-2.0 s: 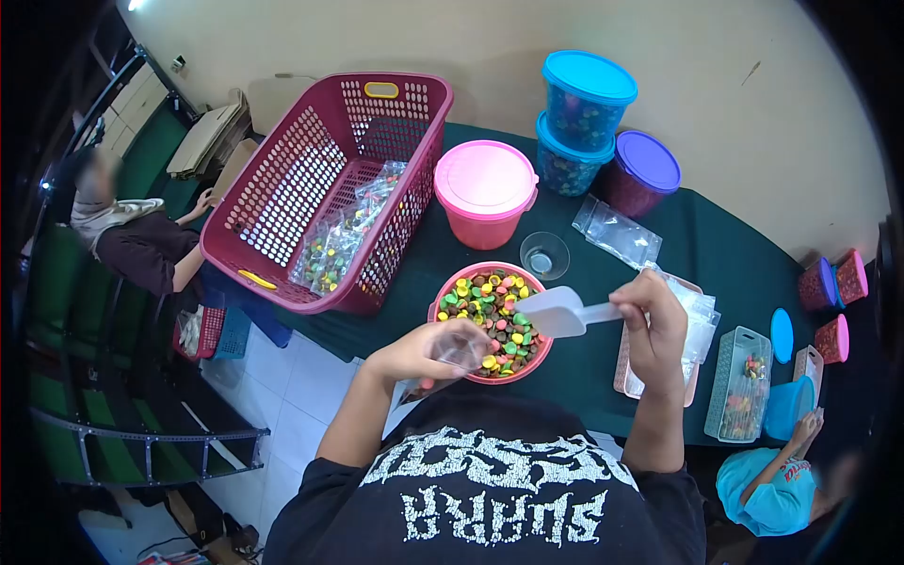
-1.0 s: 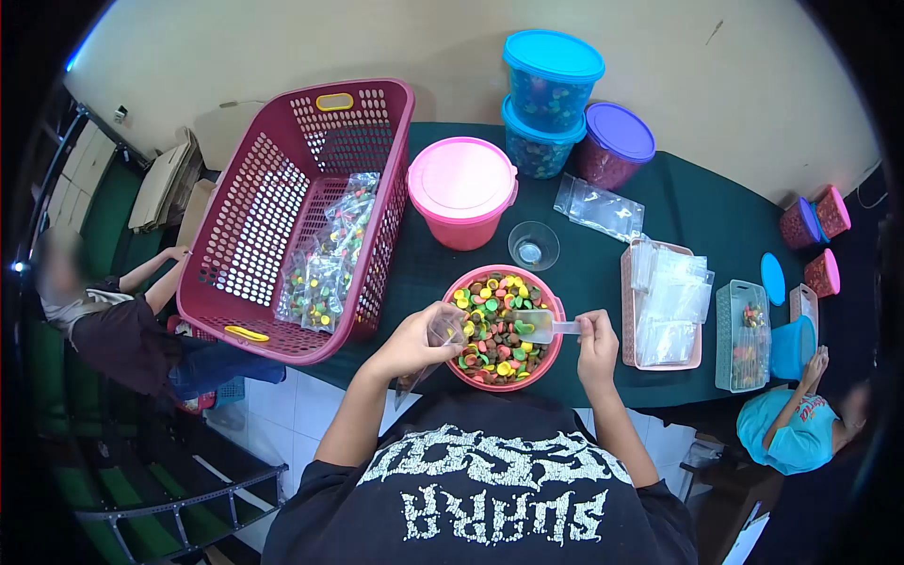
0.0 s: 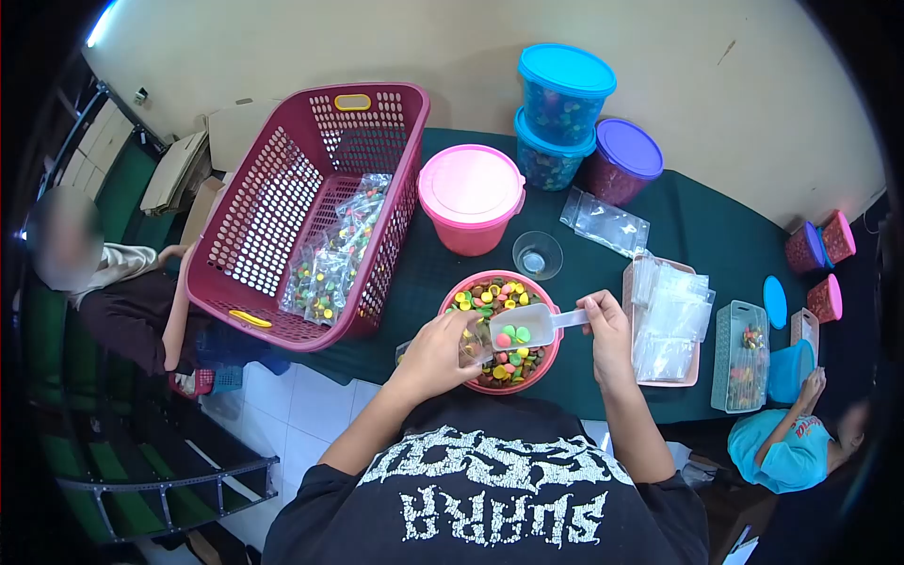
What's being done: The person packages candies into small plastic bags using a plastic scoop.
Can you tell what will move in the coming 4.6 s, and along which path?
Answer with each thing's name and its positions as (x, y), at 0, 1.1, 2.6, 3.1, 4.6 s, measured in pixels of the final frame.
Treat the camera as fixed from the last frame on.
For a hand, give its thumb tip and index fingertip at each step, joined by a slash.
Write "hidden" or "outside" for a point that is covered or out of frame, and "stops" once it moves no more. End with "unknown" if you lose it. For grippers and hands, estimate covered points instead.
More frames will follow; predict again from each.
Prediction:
translucent plastic scoop: (531, 326) (580, 377) (532, 334) (541, 441) (527, 336)
clear zip bag with candies: (469, 345) (445, 365) (461, 346) (466, 375) (435, 355)
left hand: (479, 364)/(476, 317) (472, 380)/(482, 338) (471, 364)/(468, 315) (506, 381)/(520, 325) (458, 358)/(449, 325)
right hand: (589, 298)/(580, 304) (609, 296)/(607, 296) (585, 302)/(576, 308) (551, 308)/(555, 300) (553, 310)/(548, 315)

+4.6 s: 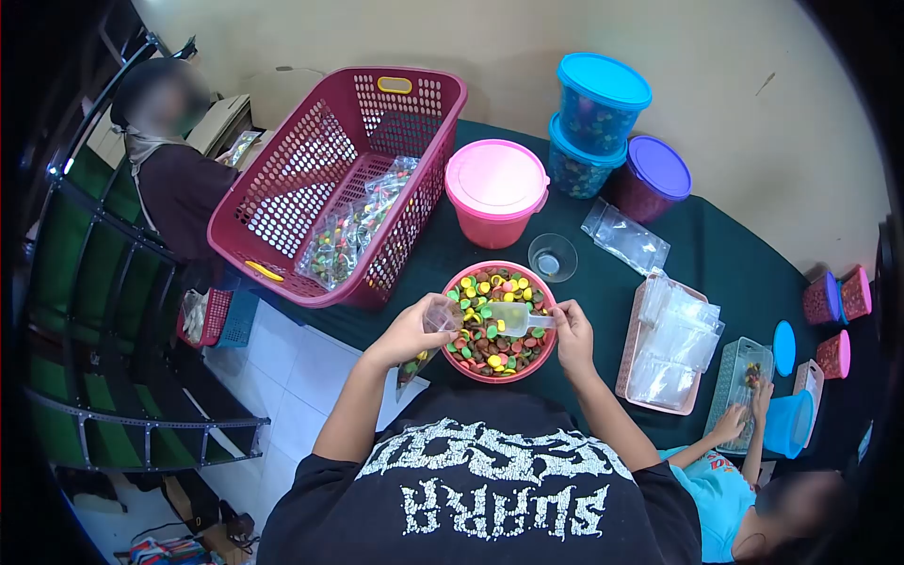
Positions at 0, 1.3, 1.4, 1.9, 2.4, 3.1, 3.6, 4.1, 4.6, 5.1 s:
translucent plastic scoop: (517, 319) (595, 247) (587, 258) (560, 268) stops
clear zip bag with candies: (432, 332) (438, 330) (421, 344) (423, 331) (394, 313) (398, 311) (394, 310) (406, 312) (407, 304) (448, 314)
round pink lid: (496, 177) (496, 177) (496, 177) (496, 177) (496, 177) (495, 182) (498, 205) (490, 312) (487, 309) (500, 317)
left hand: (454, 338)/(451, 306) (451, 360)/(471, 308) (423, 367)/(439, 311) (442, 352)/(438, 301) (413, 333)/(409, 285) (406, 334)/(422, 292) (400, 333)/(419, 294) (410, 334)/(429, 295) (412, 329)/(421, 283) (449, 327)/(474, 274)
right hand: (556, 309)/(551, 313) (647, 229)/(644, 235) (624, 249)/(624, 254) (583, 279)/(582, 280) (542, 244)/(549, 229) (507, 227)/(506, 222) (503, 251)/(506, 244) (492, 380)/(488, 373) (490, 379)/(497, 375) (498, 367)/(512, 347)

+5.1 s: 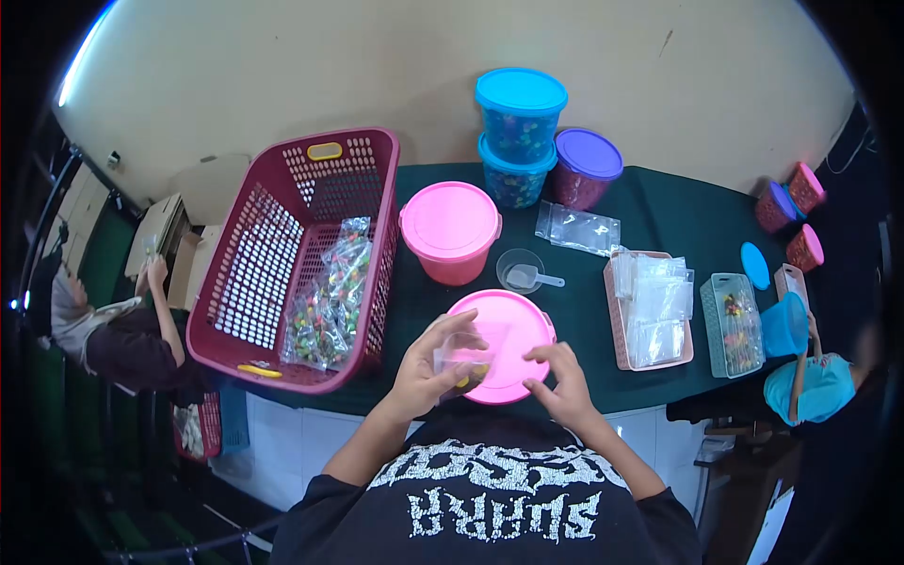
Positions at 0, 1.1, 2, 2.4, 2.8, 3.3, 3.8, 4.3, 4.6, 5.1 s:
clear zip bag with candies: (466, 359) (531, 370) (533, 375) (535, 376) (541, 373) (532, 359) (531, 342) (526, 368) (521, 373) (515, 366)
left hand: (472, 370)/(475, 316) (550, 375)/(549, 370) (561, 384)/(554, 380) (569, 387)/(561, 383) (567, 391)/(561, 387) (556, 390)/(549, 390) (582, 390)/(558, 345) (552, 382)/(551, 372) (552, 380)/(544, 379) (534, 373)/(526, 373)
right hand: (519, 388)/(524, 365) (572, 379)/(570, 369) (566, 386)/(566, 378) (563, 387)/(567, 377) (570, 386)/(575, 379) (587, 368)/(590, 362) (569, 375)/(571, 362) (559, 379)/(569, 367) (555, 378)/(561, 371) (565, 364)/(574, 363)

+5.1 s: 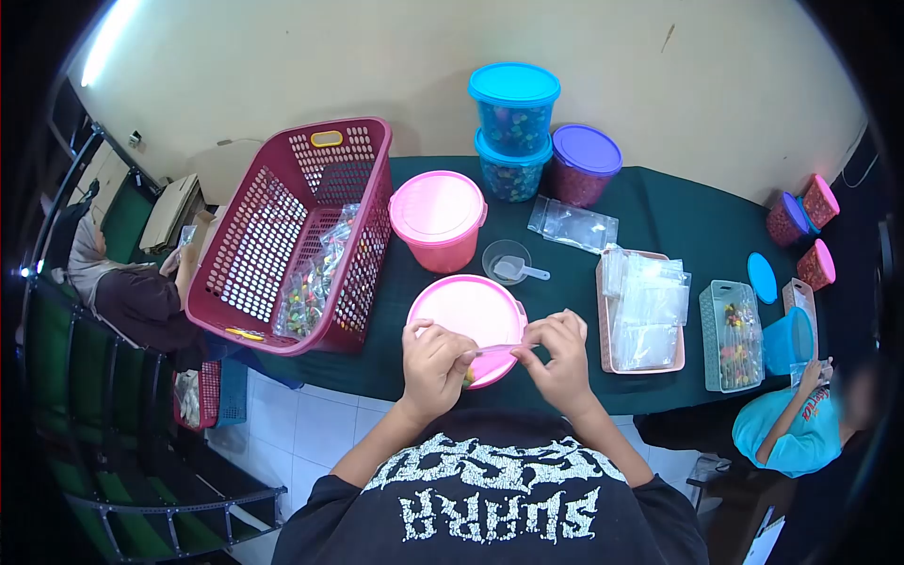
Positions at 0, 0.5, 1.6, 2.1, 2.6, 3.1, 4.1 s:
clear zip bag with candies: (490, 355) (589, 291) (340, 246) (328, 255) (334, 269) (334, 269) hidden
left hand: (475, 350)/(471, 351) (437, 317)/(433, 294) (255, 283)/(255, 259) (241, 273)/(253, 254) (242, 283)/(237, 250) (241, 311)/(244, 300) (563, 369)/(570, 358)
right hand: (518, 348)/(527, 348) (576, 313)/(562, 305) (266, 268)/(277, 256) (269, 246)/(278, 249) (288, 234)/(293, 243) (376, 289)/(363, 286) (624, 386)/(615, 384)

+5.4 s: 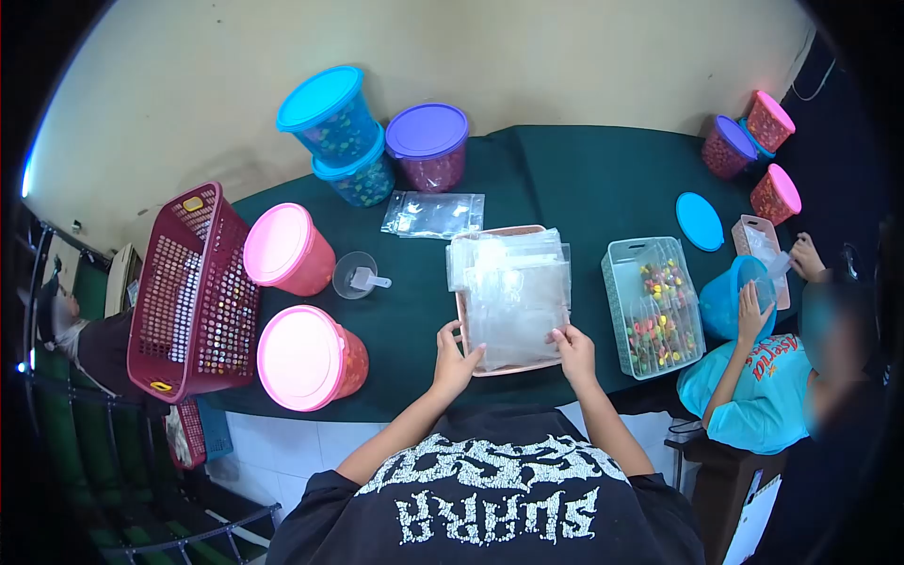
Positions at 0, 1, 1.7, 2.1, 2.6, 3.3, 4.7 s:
round pink lid: (299, 357) (299, 357) (299, 357) (299, 357) (299, 357) (295, 356) (263, 244)
clear zip bag: (514, 314) (364, 395) (277, 446) (281, 451) (284, 421) (231, 375) (237, 368)
left hand: (482, 346)/(456, 323) (390, 411)/(364, 349) (300, 450)/(278, 419) (315, 469)/(274, 416) (312, 440)/(277, 385) (245, 376)/(224, 357) (247, 375)/(236, 351)
right hand: (553, 332)/(551, 339) (455, 408)/(426, 406) (297, 450)/(305, 449) (281, 451)/(296, 456) (287, 403)/(301, 405) (321, 407)/(317, 398) (361, 270)/(376, 252)

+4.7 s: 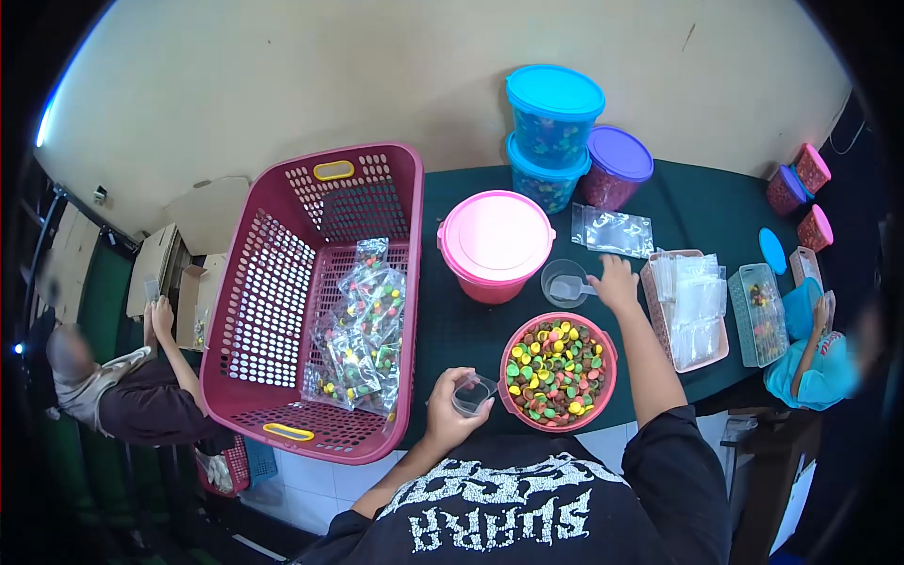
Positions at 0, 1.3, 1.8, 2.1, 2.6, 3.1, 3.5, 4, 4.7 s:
translucent plastic scoop: (569, 288) (573, 386) (569, 380) (569, 371) (573, 378) (559, 390) (532, 407) (598, 396) (591, 398)
clear zip bag: (472, 395) (492, 382) (491, 400) (490, 399) (499, 392) (507, 396) (511, 412) (494, 383) (494, 386)
left hand: (489, 402)/(470, 372) (511, 384)/(499, 356) (511, 399)/(504, 374) (512, 401)/(504, 375) (516, 407)/(510, 364) (525, 415)/(524, 365) (530, 432)/(542, 391) (508, 399)/(499, 365) (510, 401)/(499, 369)
right hand: (589, 278)/(603, 262) (603, 384)/(606, 384) (594, 386)/(598, 386) (600, 379)/(601, 381) (607, 374)/(614, 382) (588, 382)/(605, 386) (570, 421)/(575, 415) (618, 391)/(631, 394) (617, 398)/(624, 404)

